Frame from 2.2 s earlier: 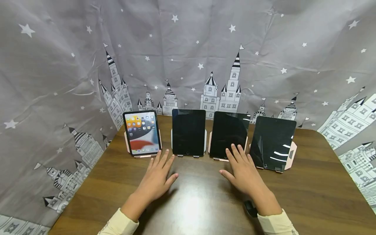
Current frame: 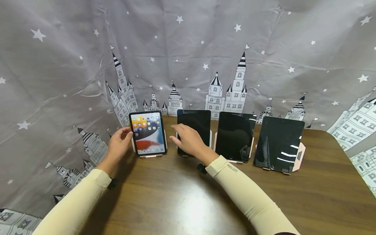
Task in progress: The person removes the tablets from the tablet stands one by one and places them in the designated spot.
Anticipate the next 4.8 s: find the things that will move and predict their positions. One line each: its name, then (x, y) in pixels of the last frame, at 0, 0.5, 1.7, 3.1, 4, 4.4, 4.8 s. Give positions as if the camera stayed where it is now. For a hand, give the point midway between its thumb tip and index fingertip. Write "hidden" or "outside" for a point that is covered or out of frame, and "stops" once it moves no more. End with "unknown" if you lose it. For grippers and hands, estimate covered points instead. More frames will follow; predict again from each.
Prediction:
tablet with lit screen: (148, 133) (148, 133) (148, 133) (148, 135) (147, 148) (148, 158) (146, 167)
left hand: (129, 130) (130, 126) (130, 124) (130, 129) (128, 139) (130, 148) (129, 156)
right hand: (171, 132) (164, 125) (160, 121) (163, 124) (163, 134) (165, 144) (163, 153)

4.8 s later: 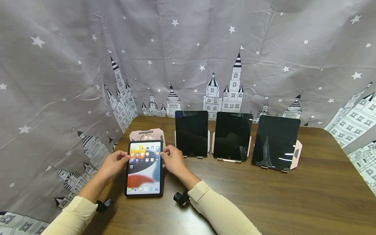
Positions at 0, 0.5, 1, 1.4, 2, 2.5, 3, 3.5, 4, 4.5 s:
tablet with lit screen: (145, 168) (142, 177) (140, 183) (139, 185) stops
left hand: (128, 157) (127, 166) (127, 172) (127, 174) (127, 176) (127, 174) (162, 145) (174, 123) stops
right hand: (161, 154) (160, 163) (160, 170) (159, 172) (159, 173) (160, 173) (188, 144) (210, 123) (208, 121) (208, 121)

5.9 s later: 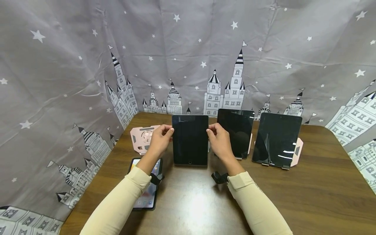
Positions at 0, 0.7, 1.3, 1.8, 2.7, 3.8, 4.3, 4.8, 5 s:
black tablet with dark screen: (190, 140) (190, 153) (189, 163) (187, 169) (187, 181) (187, 185) stops
left hand: (174, 129) (174, 140) (173, 149) (172, 154) (172, 165) (172, 171) (172, 167) (190, 151) (197, 144)
right hand: (208, 129) (208, 140) (207, 150) (206, 155) (206, 167) (207, 172) (206, 173) (213, 157) (223, 149)

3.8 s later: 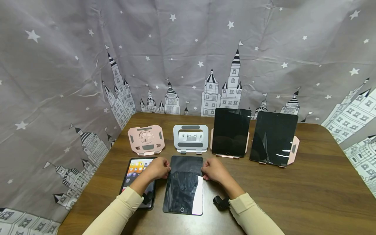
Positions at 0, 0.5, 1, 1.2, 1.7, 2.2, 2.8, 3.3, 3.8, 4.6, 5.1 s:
black tablet with dark screen: (231, 133) (231, 133) (231, 133) (231, 133) (231, 133) (231, 133) (231, 132) (232, 133) (232, 134) (233, 137) (234, 149)
left hand: (170, 170) (170, 166) (187, 150) (195, 143) (206, 131) (210, 120) (214, 119) (217, 119) (217, 121) (216, 126) (217, 134)
right hand: (204, 171) (204, 172) (211, 157) (220, 148) (246, 129) (253, 123) (253, 119) (253, 118) (253, 121) (255, 126) (256, 134)

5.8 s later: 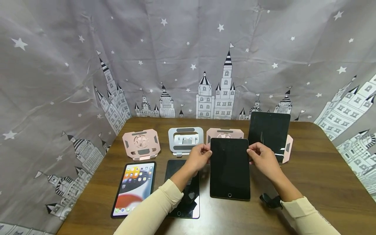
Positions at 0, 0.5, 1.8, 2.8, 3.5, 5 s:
black tablet with dark screen: (230, 168) (229, 177) (229, 189) stops
left hand: (212, 153) (211, 160) (209, 174) (209, 174) (240, 143) (254, 124)
right hand: (249, 150) (248, 159) (246, 174) (246, 174) (276, 143) (295, 127)

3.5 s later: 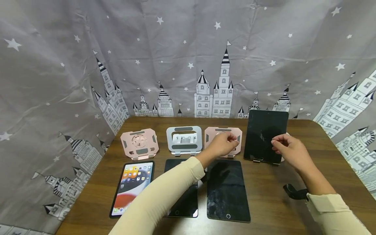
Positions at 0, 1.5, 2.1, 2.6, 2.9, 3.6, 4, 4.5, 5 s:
black tablet with dark screen: (266, 136) (269, 137) (271, 138) (274, 146) (277, 157) (279, 176) (280, 187) (280, 195) (280, 198)
left hand: (238, 142) (252, 123) (255, 125) (258, 132) (260, 143) (259, 158) (258, 167) (256, 174) (254, 178)
right hand: (274, 142) (293, 125) (295, 127) (300, 134) (302, 143) (300, 158) (299, 169) (297, 177) (296, 180)

